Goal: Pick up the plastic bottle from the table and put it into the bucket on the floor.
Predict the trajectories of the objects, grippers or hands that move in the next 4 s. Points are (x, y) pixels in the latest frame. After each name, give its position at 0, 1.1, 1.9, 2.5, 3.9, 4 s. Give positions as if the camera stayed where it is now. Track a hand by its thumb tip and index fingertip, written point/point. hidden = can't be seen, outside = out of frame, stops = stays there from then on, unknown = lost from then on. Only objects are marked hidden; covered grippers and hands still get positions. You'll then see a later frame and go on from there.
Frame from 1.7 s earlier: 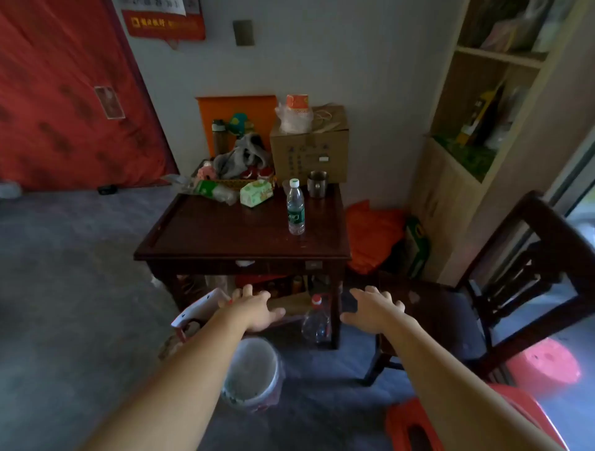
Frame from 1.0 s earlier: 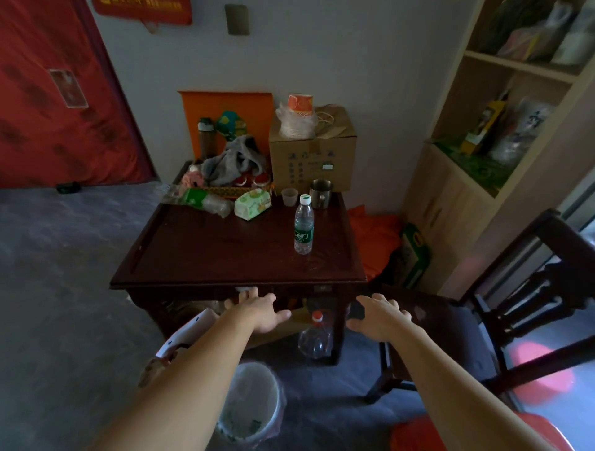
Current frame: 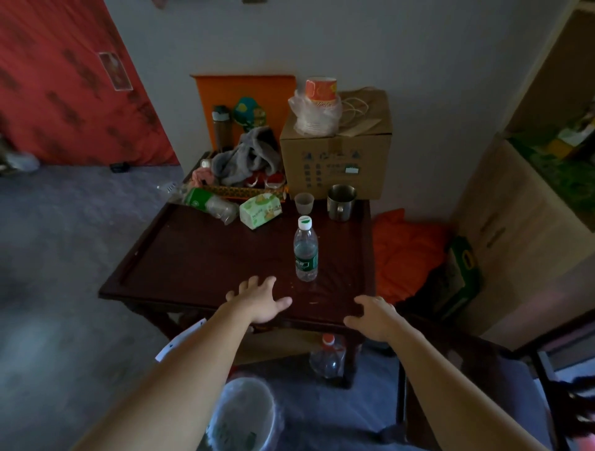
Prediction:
clear plastic water bottle with green label and white cap: (306, 251) (307, 250) (306, 238) (310, 243) (244, 334) (226, 343)
left hand: (290, 296)/(273, 275) (289, 271)/(281, 245) (296, 268)/(292, 240) (306, 275)/(302, 237) (231, 384)/(238, 311) (212, 396)/(226, 318)
right hand: (340, 318)/(356, 296) (294, 275)/(312, 253) (294, 264)/(307, 242) (294, 273)/(307, 251) (219, 385)/(246, 336) (197, 394)/(230, 344)

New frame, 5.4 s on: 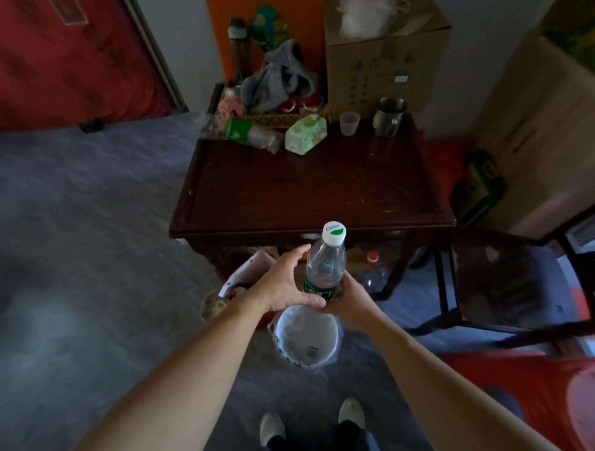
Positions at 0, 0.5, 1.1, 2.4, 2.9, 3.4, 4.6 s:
clear plastic water bottle with green label and white cap: (325, 264) (303, 270) (307, 305) (305, 314) (305, 321) (305, 322) (295, 331)
left hand: (326, 305)/(308, 245) (295, 303)/(282, 253) (303, 324)/(294, 291) (304, 333)/(292, 308) (303, 329)/(290, 305) (300, 330)/(282, 306) (304, 294)/(284, 253)
right hand: (306, 309)/(317, 270) (283, 306)/(294, 275) (296, 328)/(303, 309) (299, 337)/(307, 319) (301, 336)/(310, 325) (301, 331)/(312, 321) (317, 316)/(330, 291)

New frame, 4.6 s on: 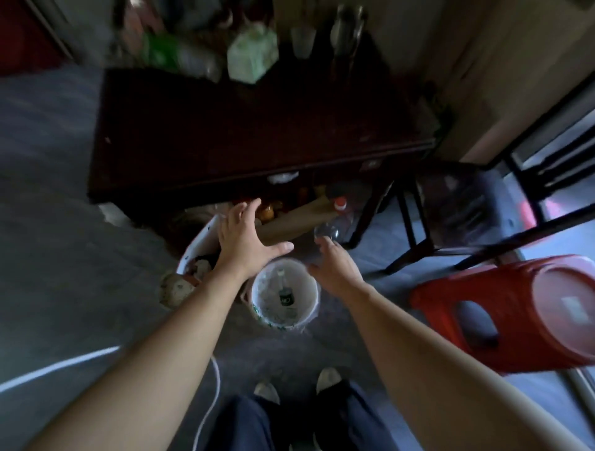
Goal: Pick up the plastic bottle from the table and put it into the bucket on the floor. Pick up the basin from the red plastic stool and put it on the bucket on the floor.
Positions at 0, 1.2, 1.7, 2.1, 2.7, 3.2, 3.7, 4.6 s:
left hand: (292, 242)/(257, 199) outside outside outside outside outside outside/(574, 234) (581, 279)/(558, 257)
right hand: (308, 267)/(316, 237) outside outside outside outside outside outside (573, 350)/(581, 350)

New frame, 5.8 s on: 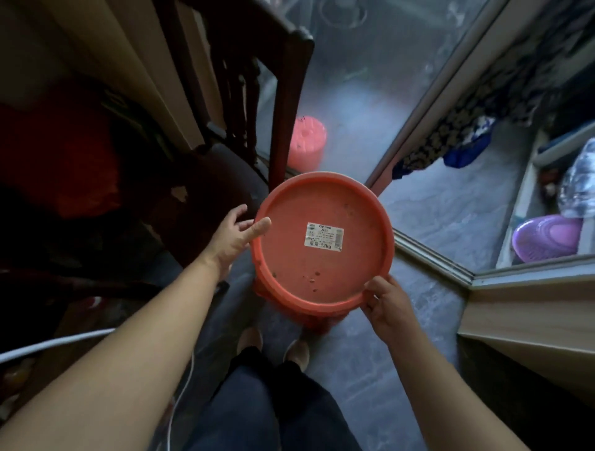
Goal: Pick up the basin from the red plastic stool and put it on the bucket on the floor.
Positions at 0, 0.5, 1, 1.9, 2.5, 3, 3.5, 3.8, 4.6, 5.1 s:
shallow round red plastic basin with white sticker: (324, 240) (239, 262) outside hidden hidden hidden outside outside outside outside
left hand: (277, 217)/(250, 205) (101, 305)/(117, 234) unknown
right hand: (364, 289)/(373, 278) (325, 299)/(329, 286) outside outside unknown

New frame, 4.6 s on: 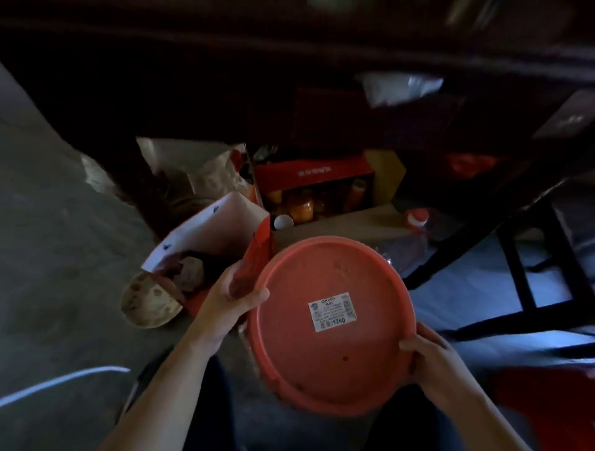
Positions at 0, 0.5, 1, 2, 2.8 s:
shallow round red plastic basin with white sticker: (332, 321) (322, 335) (315, 343) (312, 348) (312, 348)
left hand: (274, 298)/(260, 261) (284, 306)/(266, 278) (278, 299)/(264, 289) (273, 297)/(263, 291) (273, 298)/(262, 290)
right hand: (396, 350)/(386, 329) (373, 349)/(366, 334) (363, 355)/(359, 344) (296, 363)/(299, 312) (295, 364)/(300, 309)

